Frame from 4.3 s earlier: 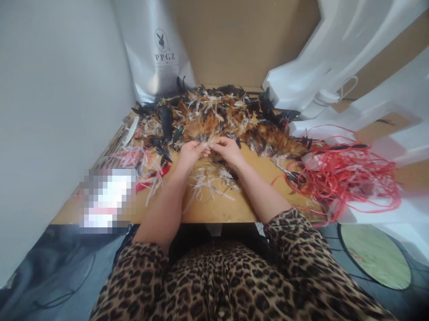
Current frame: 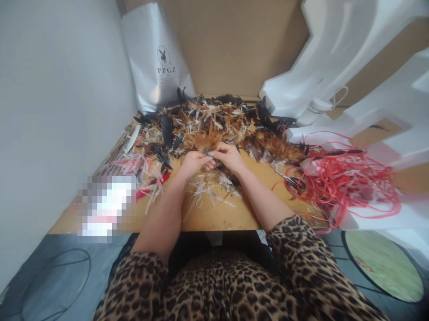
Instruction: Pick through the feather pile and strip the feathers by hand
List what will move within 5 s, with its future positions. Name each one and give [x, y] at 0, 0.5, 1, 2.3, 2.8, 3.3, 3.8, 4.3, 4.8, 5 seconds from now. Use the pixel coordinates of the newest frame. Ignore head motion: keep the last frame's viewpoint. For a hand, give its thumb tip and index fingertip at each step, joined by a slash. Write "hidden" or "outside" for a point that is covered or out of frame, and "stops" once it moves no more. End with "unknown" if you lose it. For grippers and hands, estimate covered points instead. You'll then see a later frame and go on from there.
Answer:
left hand: [215, 158]/[214, 162] [213, 158]/[212, 163] [213, 157]/[213, 160] [208, 152]/[209, 152] [207, 153]/[208, 152] [208, 153]/[209, 154] [211, 154]/[210, 158] [207, 151]/[206, 154] [209, 156]/[207, 159] [211, 156]/[208, 160]
right hand: [210, 153]/[215, 156] [210, 154]/[211, 156] [210, 152]/[213, 156] [212, 149]/[214, 150] [211, 149]/[211, 149] [211, 149]/[215, 152] [212, 151]/[214, 153] [225, 162]/[222, 162] [217, 156]/[213, 156] [217, 154]/[213, 153]

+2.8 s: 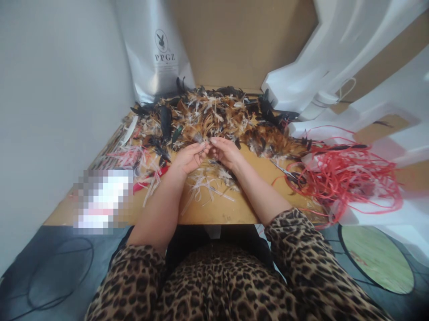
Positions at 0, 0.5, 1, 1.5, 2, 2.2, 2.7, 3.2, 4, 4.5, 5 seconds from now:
right hand: [211, 141]/[210, 142] [211, 141]/[215, 144] [212, 143]/[214, 146] [225, 155]/[222, 155] [217, 149]/[213, 149] [217, 146]/[213, 146] [209, 144]/[212, 151] [209, 146]/[215, 145] stops

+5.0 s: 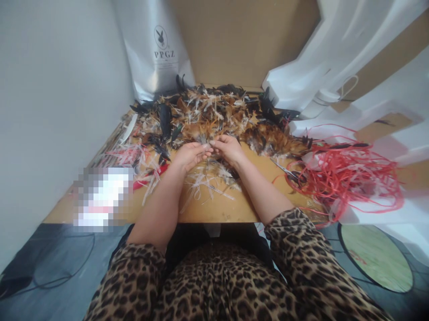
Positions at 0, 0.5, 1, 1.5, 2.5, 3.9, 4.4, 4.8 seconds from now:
right hand: [210, 141]/[215, 143] [211, 139]/[213, 141] [212, 138]/[215, 139] [209, 139]/[211, 141] [213, 138]/[213, 137] [211, 141]/[214, 142] [207, 149]/[207, 137] [209, 149]/[210, 133]

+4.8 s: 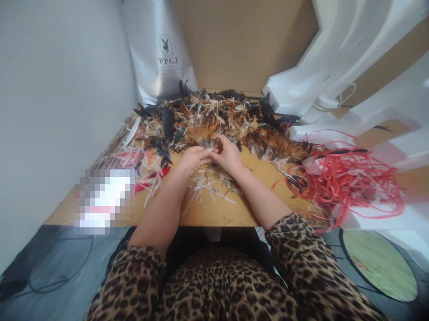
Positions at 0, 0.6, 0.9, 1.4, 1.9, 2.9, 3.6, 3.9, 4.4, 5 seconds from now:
bunch of brown feathers: [204, 136] [209, 138] [210, 137] [208, 137] [199, 133] [193, 130] [209, 140] [210, 141] [211, 142] [212, 144]
left hand: [213, 150]/[213, 152] [216, 151]/[215, 153] [216, 151]/[214, 154] [215, 151]/[214, 155] [207, 146]/[207, 148] [202, 142]/[202, 142] [214, 153]/[212, 154] [213, 155]/[210, 156] [214, 156]/[211, 157] [217, 159]/[213, 161]
right hand: [211, 153]/[213, 137] [212, 148]/[214, 151] [213, 147]/[214, 150] [211, 147]/[213, 150] [210, 163]/[210, 163] [213, 163]/[215, 162] [215, 159]/[218, 158] [219, 157]/[217, 157] stops

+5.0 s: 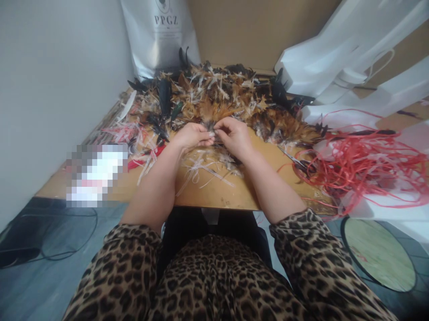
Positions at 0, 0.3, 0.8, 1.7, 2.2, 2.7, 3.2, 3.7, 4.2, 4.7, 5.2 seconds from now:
bunch of brown feathers: [212, 117] [211, 115] [215, 119] [215, 129] [239, 135] [220, 112] [221, 122] [232, 112] [225, 122] [229, 112] [227, 110]
thin white tying strip: [212, 134] [212, 131] [211, 134] [219, 140] [224, 145] [213, 127] [215, 127] [218, 127] [219, 129] [220, 131] [222, 131]
left hand: [217, 134]/[212, 137] [216, 131]/[211, 134] [216, 135]/[210, 138] [216, 146]/[214, 150] [229, 147]/[224, 150] [218, 124]/[215, 131] [214, 139]/[215, 145] [221, 127]/[218, 132] [222, 145]/[218, 148] [219, 133]/[219, 135] [222, 136]/[220, 137]
right hand: [219, 131]/[214, 131] [219, 132]/[216, 129] [219, 134]/[217, 137] [214, 134]/[216, 138] [223, 136]/[226, 137] [219, 129]/[218, 133] [219, 131]/[218, 135] [221, 126]/[224, 131] [219, 135]/[220, 137] [222, 127]/[226, 128] [223, 125]/[228, 125]

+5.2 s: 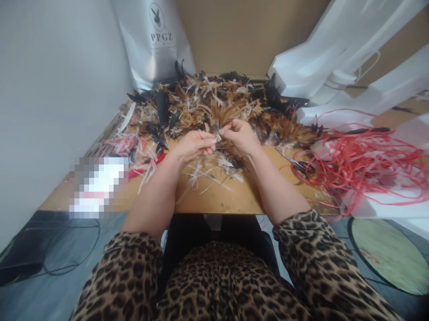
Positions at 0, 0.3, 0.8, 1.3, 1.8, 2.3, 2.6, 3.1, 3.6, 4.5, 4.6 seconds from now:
bunch of brown feathers: [222, 118] [221, 117] [221, 118] [217, 126] [216, 126] [213, 124] [213, 124] [212, 124] [212, 125] [213, 131] [214, 131]
thin white tying strip: [218, 137] [216, 136] [217, 138] [215, 141] [214, 140] [210, 139] [210, 139] [210, 140] [210, 141] [212, 142] [213, 142]
left hand: [218, 142]/[217, 143] [214, 136]/[212, 140] [217, 133]/[217, 135] [217, 140]/[215, 140] [216, 144]/[215, 141] [214, 139]/[211, 139] [214, 140]/[211, 139] [212, 139]/[210, 139] [212, 141]/[209, 138] [211, 144]/[214, 136] [212, 145]/[215, 136]
right hand: [218, 132]/[224, 132] [219, 131]/[224, 132] [216, 133]/[223, 135] [216, 140]/[218, 142] [212, 139]/[216, 143] [215, 138]/[215, 136] [216, 139]/[212, 138] [217, 139]/[213, 141] [215, 140]/[212, 139] stops

